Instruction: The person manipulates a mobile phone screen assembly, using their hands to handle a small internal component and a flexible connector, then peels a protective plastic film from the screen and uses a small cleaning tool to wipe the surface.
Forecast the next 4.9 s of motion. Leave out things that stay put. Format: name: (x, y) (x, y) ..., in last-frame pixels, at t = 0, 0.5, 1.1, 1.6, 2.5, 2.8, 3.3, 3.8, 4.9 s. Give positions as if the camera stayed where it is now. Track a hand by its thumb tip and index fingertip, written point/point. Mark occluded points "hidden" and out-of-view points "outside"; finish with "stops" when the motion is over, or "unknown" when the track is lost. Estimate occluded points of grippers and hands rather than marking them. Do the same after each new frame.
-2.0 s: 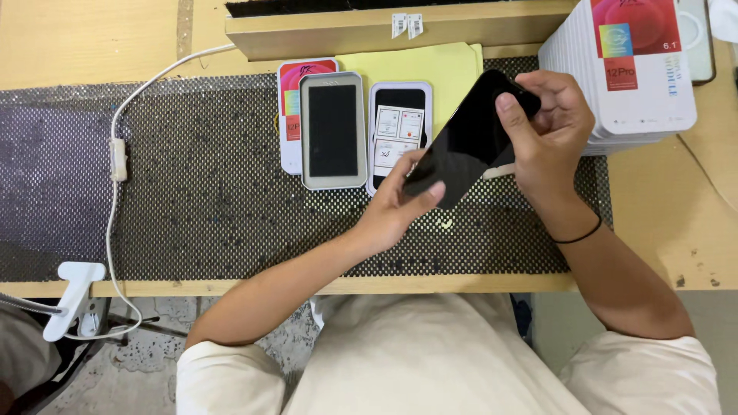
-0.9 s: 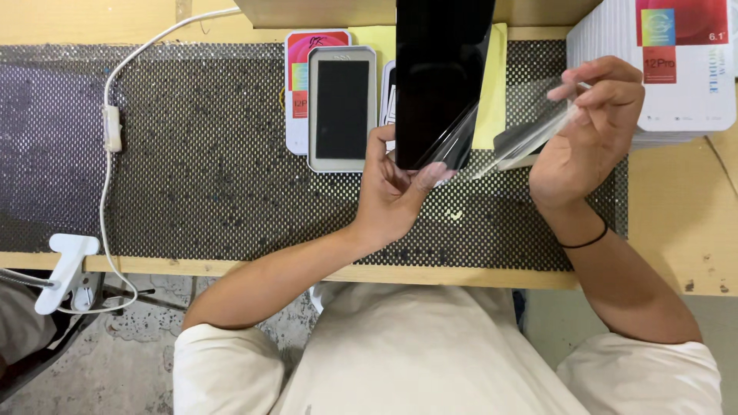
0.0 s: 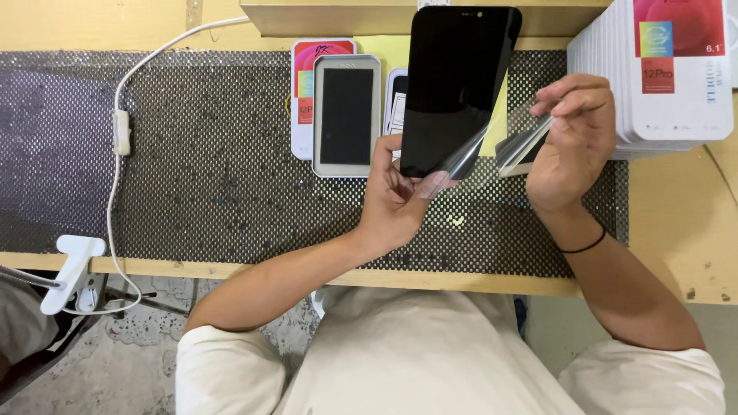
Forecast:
black phone screen assembly: (457, 92) (455, 93) (453, 90) (447, 85) (452, 90) (448, 89) (439, 65) (417, 56) (416, 53)
clear protective film: (494, 152) (492, 153) (492, 153) (488, 153) (490, 152) (488, 154) (446, 176) (412, 198) (375, 197)
left hand: (442, 179)/(420, 145) (440, 177)/(418, 145) (439, 174)/(418, 144) (437, 171)/(414, 142) (438, 172)/(417, 142) (436, 171)/(412, 143) (412, 163)/(407, 132) (407, 156)/(398, 122) (407, 146)/(371, 70)
right hand: (558, 118)/(556, 115) (556, 122)/(553, 116) (552, 124)/(552, 117) (553, 122)/(551, 118) (549, 124)/(547, 120) (551, 122)/(547, 120) (446, 240)/(446, 228) (357, 283)/(346, 273) (327, 290)/(314, 256)

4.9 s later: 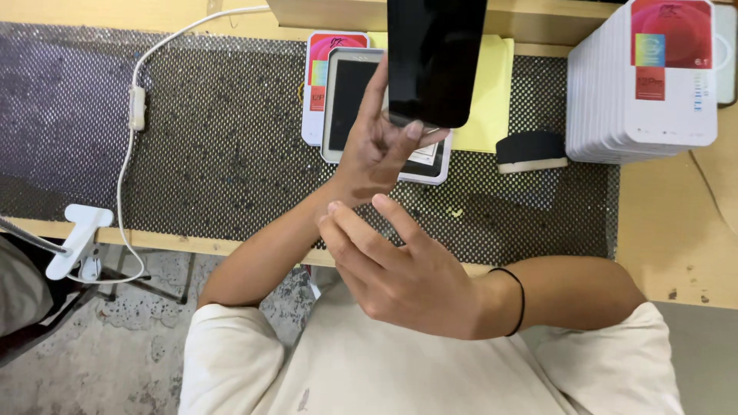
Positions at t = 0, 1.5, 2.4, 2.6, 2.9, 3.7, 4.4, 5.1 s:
black phone screen assembly: (434, 40) (481, 89) (501, 116) (512, 135) (492, 104) (496, 163) (459, 173) (460, 172)
clear protective film: (390, 167) hidden (506, 114) (515, 133) (492, 104) (496, 163) (459, 173) (460, 170)
white box tray with insert card: (426, 156) (426, 156) (426, 156) (426, 156) (426, 156) (425, 117) (415, 109) (400, 112)
black squeegee with felt edge: (532, 151) (532, 151) (532, 151) (532, 151) (532, 151) (518, 152) (511, 152) (482, 203)
left hand: (419, 127)/(390, 55) (445, 160)/(442, 102) (460, 182)/(463, 128) (466, 194)/(475, 142) (460, 180)/(458, 127) (430, 185)/(416, 163) (434, 165)/(408, 153) (472, 120)/(459, 110)

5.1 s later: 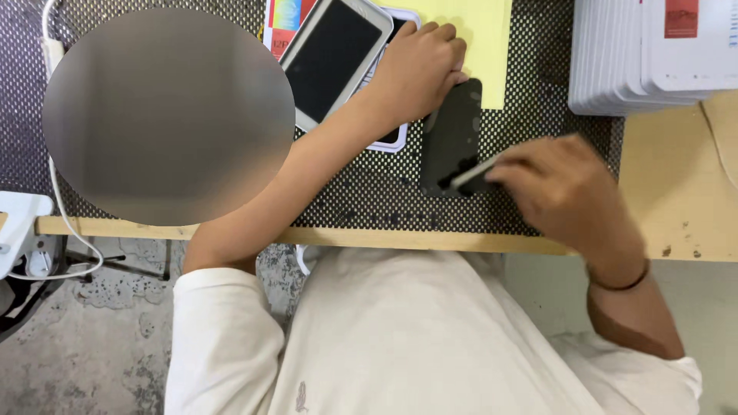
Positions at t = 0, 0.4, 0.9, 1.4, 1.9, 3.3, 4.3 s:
black squeegee with felt edge: (479, 175) (473, 198) (465, 200) (459, 198) (454, 193) (485, 87) (463, 178)
left hand: (466, 76)/(451, 63) (470, 70)/(464, 66) (471, 69)/(463, 63) (475, 66)/(466, 56) (471, 67)/(461, 63) (414, 82)/(416, 79) (435, 101)/(433, 83)
right hand: (505, 169)/(494, 173) (479, 208)/(459, 209) (466, 204)/(448, 204) (468, 199)/(446, 202) (466, 195)/(440, 192) (496, 80)/(490, 47) (468, 166)/(434, 177)

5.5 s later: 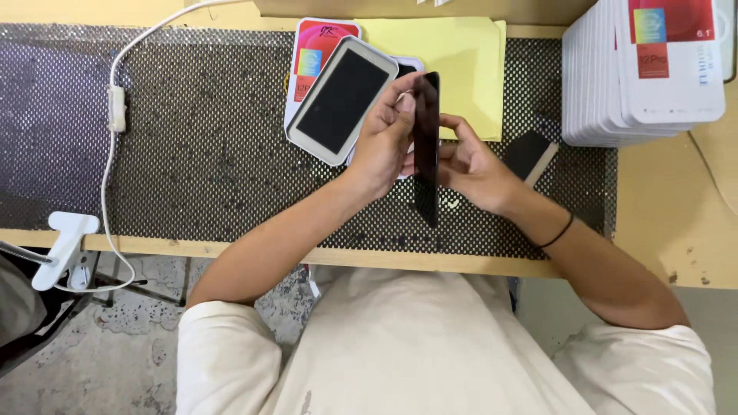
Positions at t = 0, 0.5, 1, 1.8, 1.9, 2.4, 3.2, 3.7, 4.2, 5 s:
black phone screen assembly: (427, 148) (434, 116) (407, 84) (419, 94) (432, 98) (471, 125) (449, 131) (497, 79) (483, 89) (432, 119)
red and white foam-lined box lid: (343, 100) (343, 100) (343, 100) (343, 100) (343, 100) (343, 100) (343, 100) (343, 100) (343, 100) (369, 105)
white box tray with insert card: (406, 71) (406, 71) (406, 71) (406, 71) (406, 71) (406, 71) (406, 71) (400, 111) (433, 118) (432, 120)
small white barcode sticker: hidden outside outside (486, 90) (479, 101) (473, 128) (446, 128) (497, 65) (483, 77) (432, 108)
left hand: (413, 99)/(425, 79) (401, 94)/(426, 84) (399, 99)/(400, 79) (414, 118)/(410, 98) (426, 129)/(423, 98) (452, 155)/(463, 123) (421, 113)/(439, 119) (424, 178)/(401, 147) (412, 144)/(423, 136) (363, 91)/(355, 60)
right hand: (432, 169)/(428, 126) (450, 148)/(450, 120) (463, 86)/(464, 57) (466, 94)/(493, 102) (460, 133)/(484, 121) (464, 126)/(486, 107) (454, 140)/(461, 113) (527, 79)/(532, 48) (509, 86)/(516, 61) (471, 97)/(466, 99)

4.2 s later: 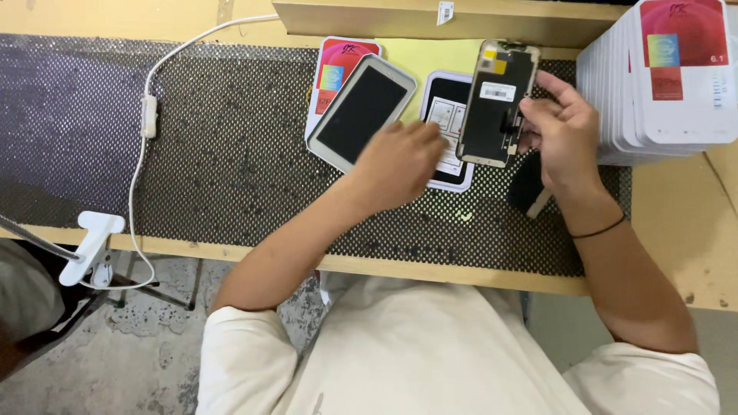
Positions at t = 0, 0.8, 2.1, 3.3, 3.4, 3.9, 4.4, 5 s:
black phone screen assembly: (497, 104) (446, 131) hidden hidden hidden hidden hidden hidden
red and white foam-lined box lid: (361, 112) (386, 116) (437, 130) (435, 130) (450, 135) (624, 49) (696, 55) (693, 54)
white box tray with insert card: (447, 130) (446, 132) (437, 135) (435, 135) (448, 140) (613, 54) (686, 61) (685, 60)
small white barcode sticker: (497, 92) (447, 121) hidden hidden hidden hidden hidden hidden
left hand: (425, 155)/(436, 148) (380, 103)/(373, 74) (428, 151)/(406, 102) (431, 139)/(398, 103) (437, 130)/(417, 110) (440, 130)/(475, 99) (446, 123)/(476, 119) (445, 125)/(474, 126)
right hand: (522, 101)/(530, 77) (485, 111)/(480, 112) (456, 157)/(464, 117) (439, 148)/(464, 105) (439, 151)/(470, 104) (548, 114)/(654, 20) (634, 83)/(717, 25) (623, 88)/(716, 26)

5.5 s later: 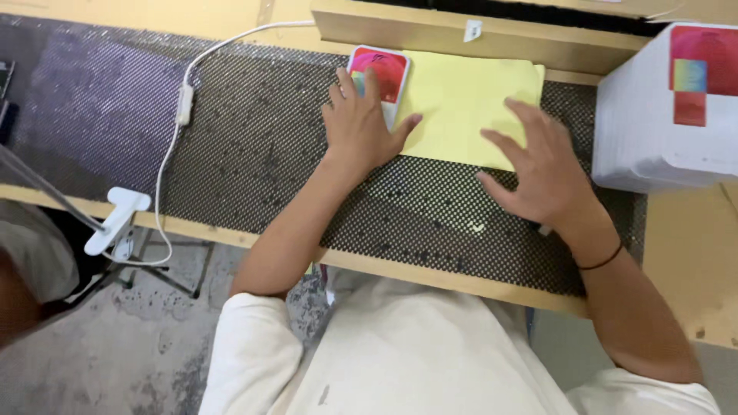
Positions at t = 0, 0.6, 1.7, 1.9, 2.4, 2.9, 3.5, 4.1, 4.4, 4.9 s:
red and white foam-lined box lid: (374, 95) (448, 122) (448, 100) (420, 93) (398, 104) stops
white box tray with insert card: (374, 99) (444, 126) (461, 133) stops
black phone screen assembly: hidden hidden (464, 133) (464, 133) (457, 132) (458, 130) (478, 123) (504, 113) (497, 115) (498, 114)
left hand: (419, 117)/(367, 74) (472, 168)/(434, 123) (459, 151)/(434, 110) (407, 115)/(401, 94) (444, 147)/(429, 130) (467, 158)/(432, 132) (466, 151)/(464, 112) (476, 145)/(481, 96) (473, 148)/(477, 107) (475, 157)/(473, 108)
right hand: (481, 172)/(489, 130) (482, 161)/(485, 151) (492, 170)/(490, 167) (486, 156)/(490, 152) (474, 168)/(479, 149) (466, 193)/(476, 139) (473, 195)/(483, 128) (500, 160)/(510, 112) (494, 168)/(526, 107) (489, 174)/(531, 112)

